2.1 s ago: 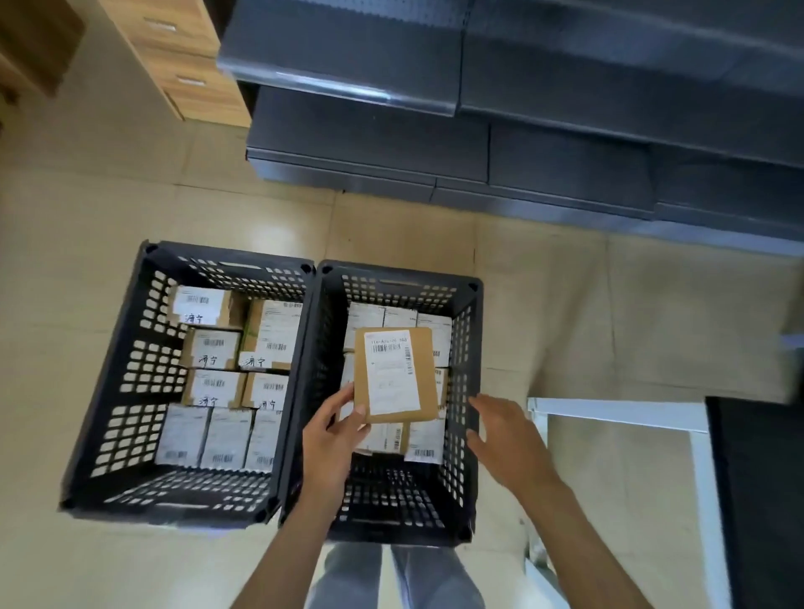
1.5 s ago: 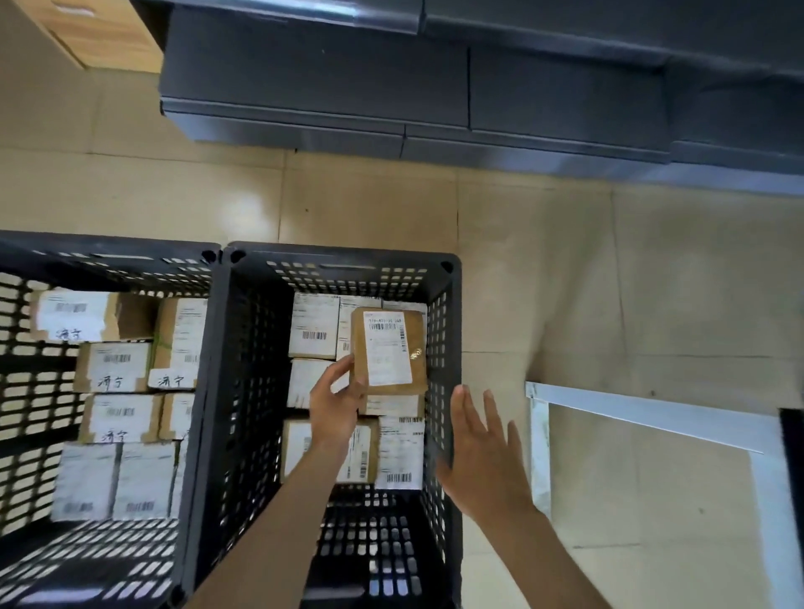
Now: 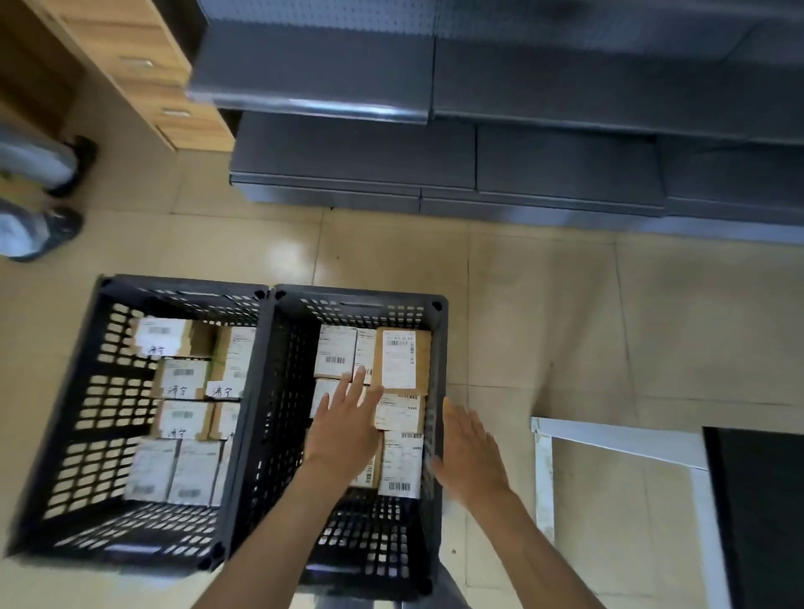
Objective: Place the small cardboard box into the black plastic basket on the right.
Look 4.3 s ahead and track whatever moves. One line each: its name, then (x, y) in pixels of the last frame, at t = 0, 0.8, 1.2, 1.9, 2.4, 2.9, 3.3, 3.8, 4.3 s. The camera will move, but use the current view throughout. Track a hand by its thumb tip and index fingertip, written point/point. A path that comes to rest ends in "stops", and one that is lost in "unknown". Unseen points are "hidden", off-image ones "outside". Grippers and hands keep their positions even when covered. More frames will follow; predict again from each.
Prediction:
left hand: (373, 421)/(378, 375) outside outside unknown
right hand: (430, 453)/(448, 393) outside outside unknown

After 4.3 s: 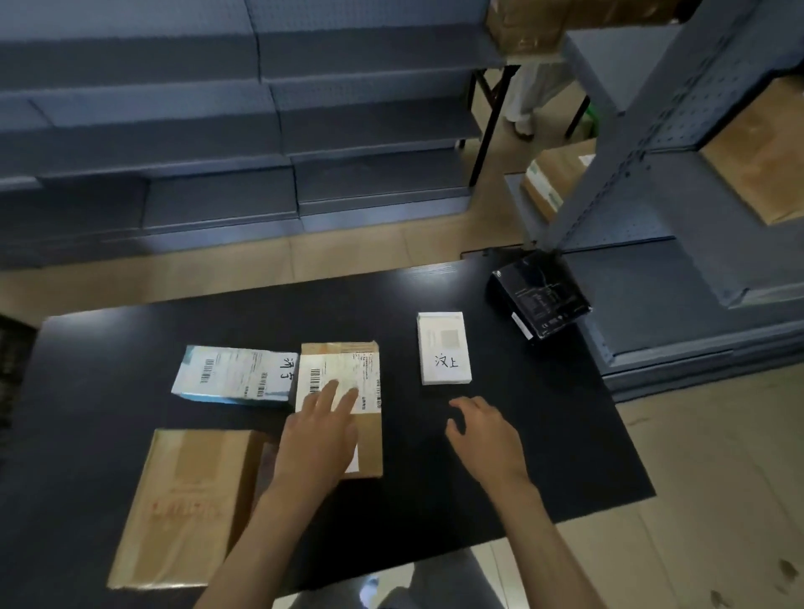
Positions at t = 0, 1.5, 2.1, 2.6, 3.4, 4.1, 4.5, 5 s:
small white cardboard box: (443, 348) (437, 359) (345, 408) (360, 414) (418, 429) (424, 490) (292, 561) outside
left hand: (357, 420)/(356, 378) (373, 415)/(359, 379) (304, 430)/(318, 409) (331, 446)/(328, 407) (400, 488)/(376, 446) (410, 580)/(393, 544) outside outside
right hand: (452, 420)/(453, 401) (416, 404)/(449, 351) (320, 474)/(353, 403) (338, 480)/(365, 412) (480, 477)/(473, 433) (489, 530)/(477, 484) (364, 588)/(345, 547) outside

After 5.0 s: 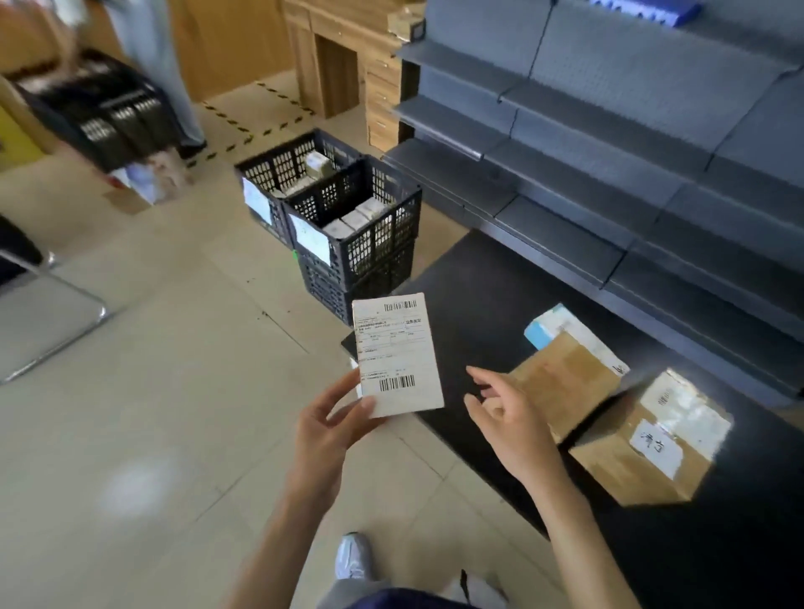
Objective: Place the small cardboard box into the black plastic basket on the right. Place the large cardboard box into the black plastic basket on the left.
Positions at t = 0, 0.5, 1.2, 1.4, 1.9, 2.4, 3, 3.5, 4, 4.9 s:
small white cardboard box: (397, 354) (255, 296) (230, 187) (230, 171) (285, 142) (347, 154) (380, 194) (395, 205) (396, 210) (395, 211)
left hand: (370, 404)/(364, 375) (237, 336)/(230, 317) (208, 205)/(207, 196) (205, 186)/(208, 178) (260, 149)/(264, 144) (327, 155)/(331, 153) (365, 196)/(368, 192) (382, 205)/(384, 199) (382, 220)/(392, 209) (351, 168)/(363, 164)
right hand: (469, 398)/(468, 368) (346, 304)/(352, 288) (284, 204)/(291, 195) (277, 190)/(286, 183) (315, 171)/(324, 171) (356, 170)/(363, 172) (371, 214)/(389, 211) (368, 214)/(389, 212) (368, 214)/(390, 210) (371, 182)/(382, 183)

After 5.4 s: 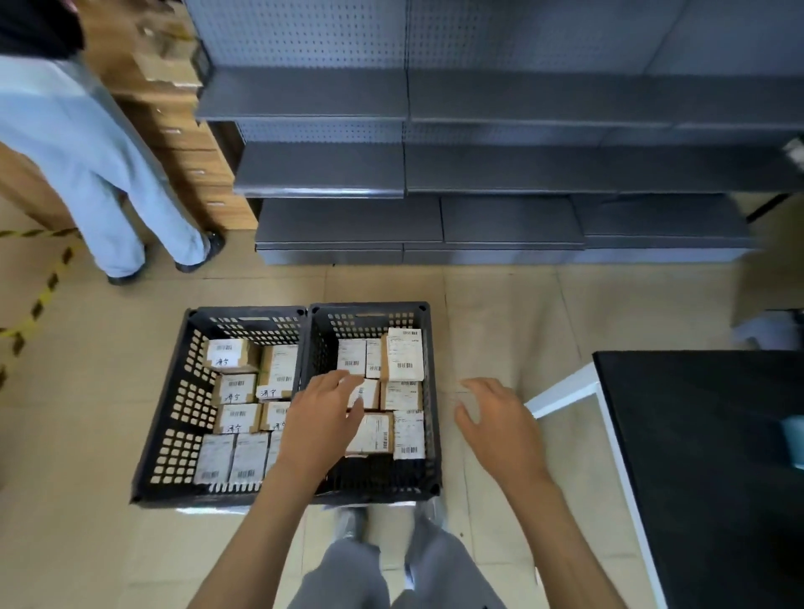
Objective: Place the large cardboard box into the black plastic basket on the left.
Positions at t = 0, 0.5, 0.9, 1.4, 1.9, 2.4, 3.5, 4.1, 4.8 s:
left hand: (356, 403)/(357, 381) (393, 480)/(407, 456) outside outside outside outside outside outside outside
right hand: (460, 404)/(461, 387) (512, 546)/(528, 523) outside outside outside outside outside outside outside

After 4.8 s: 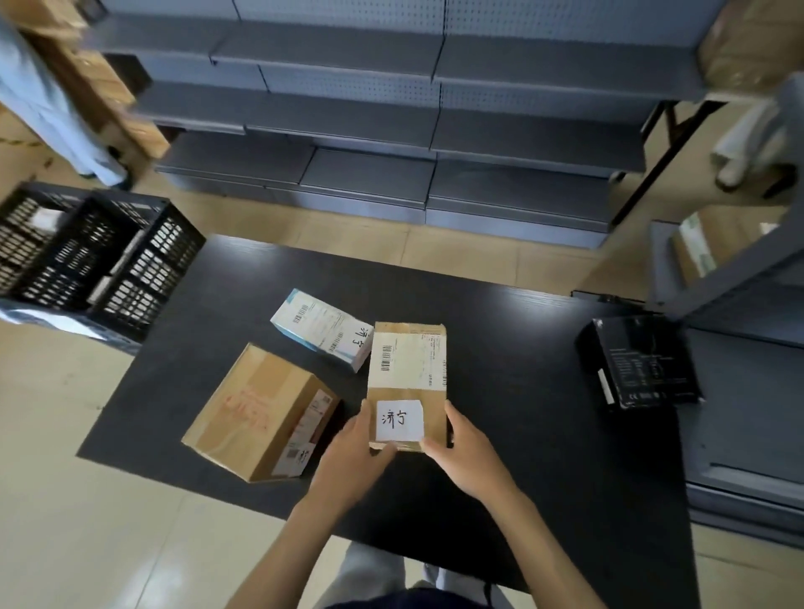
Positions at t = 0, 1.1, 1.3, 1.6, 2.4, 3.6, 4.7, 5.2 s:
large brown cardboard box with shipping label and handwritten note: (408, 383) (449, 388) (461, 395) (450, 412) (465, 385) (428, 382) (469, 426) (269, 428)
left hand: (396, 437)/(375, 395) (427, 352)/(415, 337) (420, 380)/(410, 364) (407, 417)/(394, 390) (403, 383)/(400, 362) (349, 371)/(349, 352) (390, 464)/(385, 427) (112, 570)/(109, 512)
right hand: (423, 436)/(429, 398) (459, 436)/(487, 410) (496, 428)/(514, 402) (495, 418)/(519, 397) (529, 396)/(532, 379) (495, 412)/(501, 388) (559, 472)/(566, 440) (357, 465)/(355, 414)

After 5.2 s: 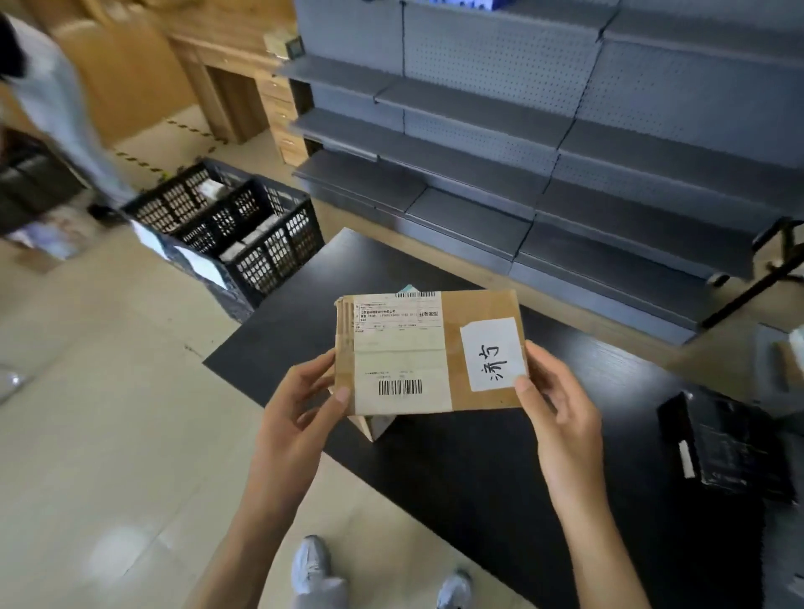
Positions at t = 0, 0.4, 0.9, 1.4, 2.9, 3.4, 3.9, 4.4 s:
large brown cardboard box with shipping label and handwritten note: (431, 353) (169, 327) (84, 290) (70, 231) (108, 141) (151, 183) (162, 209) (167, 214)
left hand: (342, 391)/(342, 356) (100, 374)/(88, 350) (28, 329)/(16, 312) (21, 260)/(11, 246) (77, 143)/(82, 137) (129, 181)/(137, 179) (142, 209)/(159, 195) (144, 214)/(161, 203)
right hand: (519, 384)/(525, 348) (254, 332)/(256, 303) (148, 285)/(149, 267) (119, 224)/(124, 214) (127, 151)/(136, 144) (153, 187)/(173, 191) (161, 216)/(183, 217) (165, 219)/(183, 223)

